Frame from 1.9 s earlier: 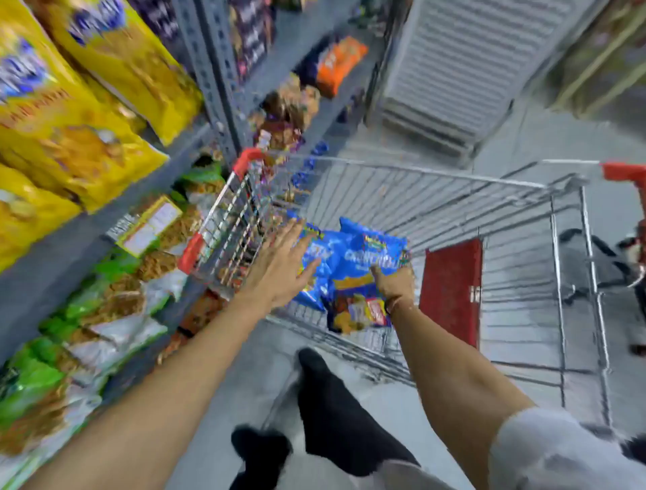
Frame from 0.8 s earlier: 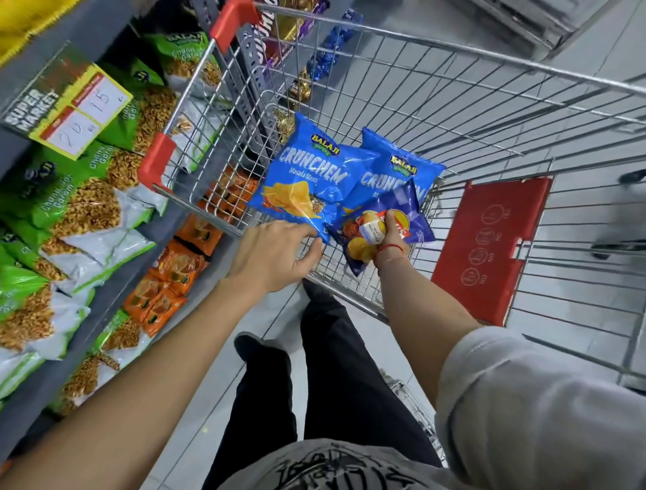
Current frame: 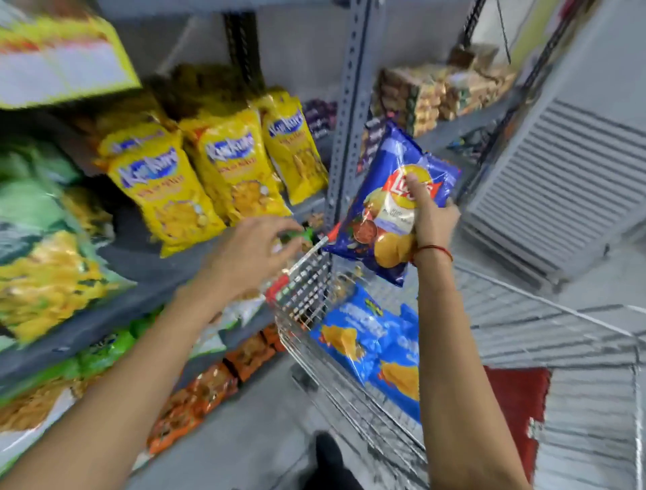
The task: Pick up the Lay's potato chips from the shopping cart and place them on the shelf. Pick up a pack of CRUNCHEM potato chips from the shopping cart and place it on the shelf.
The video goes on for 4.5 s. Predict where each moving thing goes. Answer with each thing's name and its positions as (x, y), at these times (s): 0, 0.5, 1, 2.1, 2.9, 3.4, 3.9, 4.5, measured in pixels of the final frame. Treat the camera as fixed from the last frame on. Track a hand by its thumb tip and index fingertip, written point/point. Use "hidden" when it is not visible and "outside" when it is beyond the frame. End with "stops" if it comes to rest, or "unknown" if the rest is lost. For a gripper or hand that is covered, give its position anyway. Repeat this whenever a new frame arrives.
dark blue Lay's chips bag: (392, 205) outside outside hidden hidden hidden hidden hidden
blue Crunchem chips bag: (353, 333) (353, 333) (353, 333) (353, 333) (353, 333) (353, 333) (358, 330) (384, 281)
left hand: (304, 236)/(306, 229) outside unknown

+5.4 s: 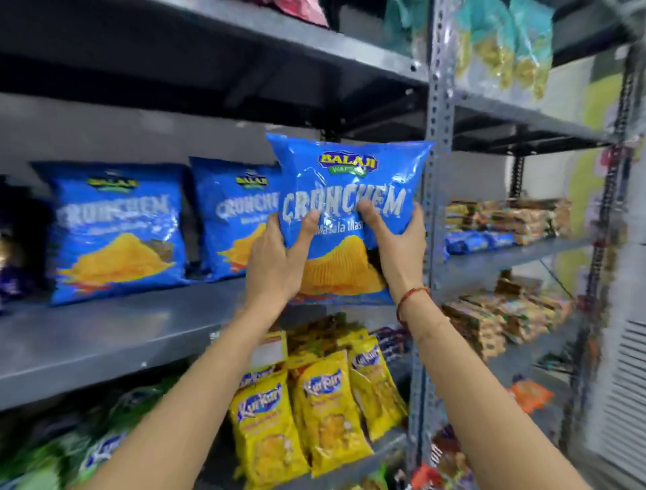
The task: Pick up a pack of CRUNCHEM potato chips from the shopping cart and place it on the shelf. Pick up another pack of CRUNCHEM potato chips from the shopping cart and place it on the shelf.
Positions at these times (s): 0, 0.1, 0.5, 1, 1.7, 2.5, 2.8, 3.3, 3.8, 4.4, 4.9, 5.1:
blue Crunchem chips bag: (345, 218) (309, 207) (260, 219) (265, 225) (217, 225) stops
blue Crunchem chips bag: outside outside outside outside outside outside outside outside outside (477, 393) (308, 217) (212, 201)
left hand: (313, 212)/(298, 216) (283, 201)/(271, 208) (245, 210)/(224, 227) (272, 251)/(224, 233) (394, 362)/(375, 329) outside outside outside outside (456, 400)/(441, 403) (279, 228)/(270, 240) (183, 208)/(171, 231)
right hand: (361, 205)/(384, 198) (328, 192)/(349, 186) (278, 203)/(295, 199) (284, 207)/(299, 208) (416, 331)/(427, 327) outside outside outside outside (504, 391)/(511, 399) (330, 204)/(340, 209) (235, 177)/(259, 183)

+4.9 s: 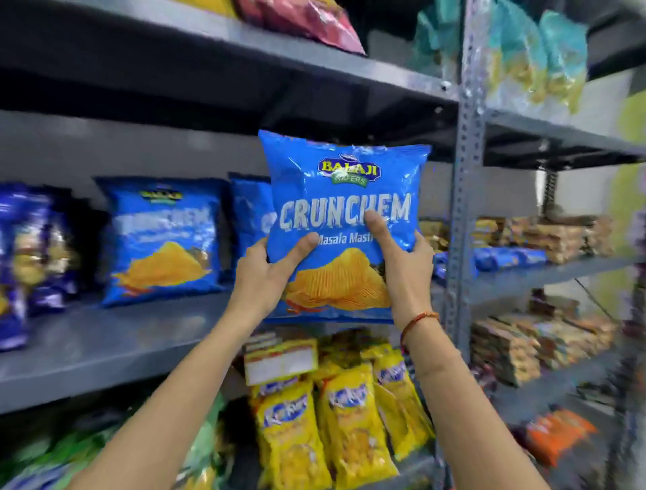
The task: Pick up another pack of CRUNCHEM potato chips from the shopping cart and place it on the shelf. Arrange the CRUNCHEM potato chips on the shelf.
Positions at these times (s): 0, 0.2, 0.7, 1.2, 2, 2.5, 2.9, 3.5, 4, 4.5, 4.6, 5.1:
dark blue Lay's chips bag: (10, 268) (10, 268) (10, 268) (10, 268) outside outside outside stops
blue Crunchem chips bag: (252, 220) (252, 220) (252, 220) (252, 220) (252, 220) (252, 220) (252, 220) (252, 220) (252, 220) (252, 220) (252, 220) (292, 237)
blue Crunchem chips bag: (341, 228) (253, 213) (166, 248) (164, 252) (164, 255) (164, 255) (164, 255) (168, 256) (161, 239) stops
left hand: (314, 239)/(305, 250) (227, 219)/(215, 239) (137, 235)/(137, 252) (127, 257)/(96, 251) outside outside outside (128, 225)/(98, 231) (136, 225)/(106, 216) (131, 225)/(78, 214) (124, 213)/(68, 197) (278, 227)/(245, 213)
right hand: (363, 217)/(371, 222) (276, 191)/(294, 196) (184, 212)/(222, 225) (190, 219)/(238, 217) outside outside outside/(15, 238) (197, 218)/(226, 232) (187, 221)/(200, 220) (193, 221)/(227, 215) (201, 216)/(235, 207) (306, 210)/(340, 209)

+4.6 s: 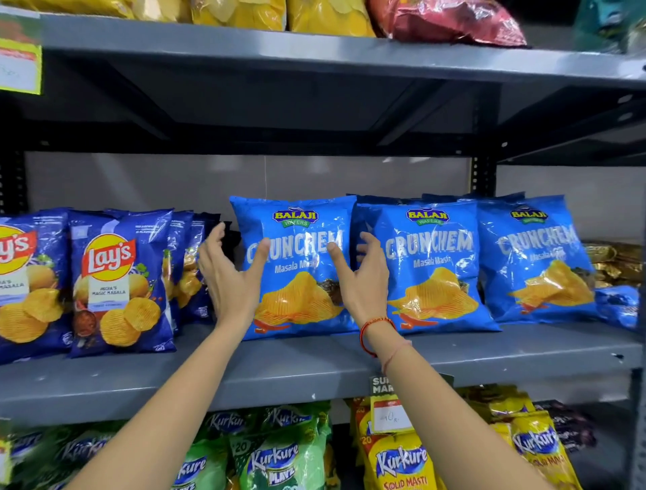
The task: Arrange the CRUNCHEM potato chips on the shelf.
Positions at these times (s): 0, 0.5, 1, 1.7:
blue Crunchem chips bag: (429, 267) (418, 270) (418, 270) (415, 262)
left hand: (267, 239)/(226, 225) (407, 254)/(369, 237) (429, 266)/(402, 258) (422, 269)/(393, 259)
right hand: (331, 242)/(360, 232) (439, 235)/(478, 232) (445, 246)/(443, 251) (447, 247)/(448, 249)

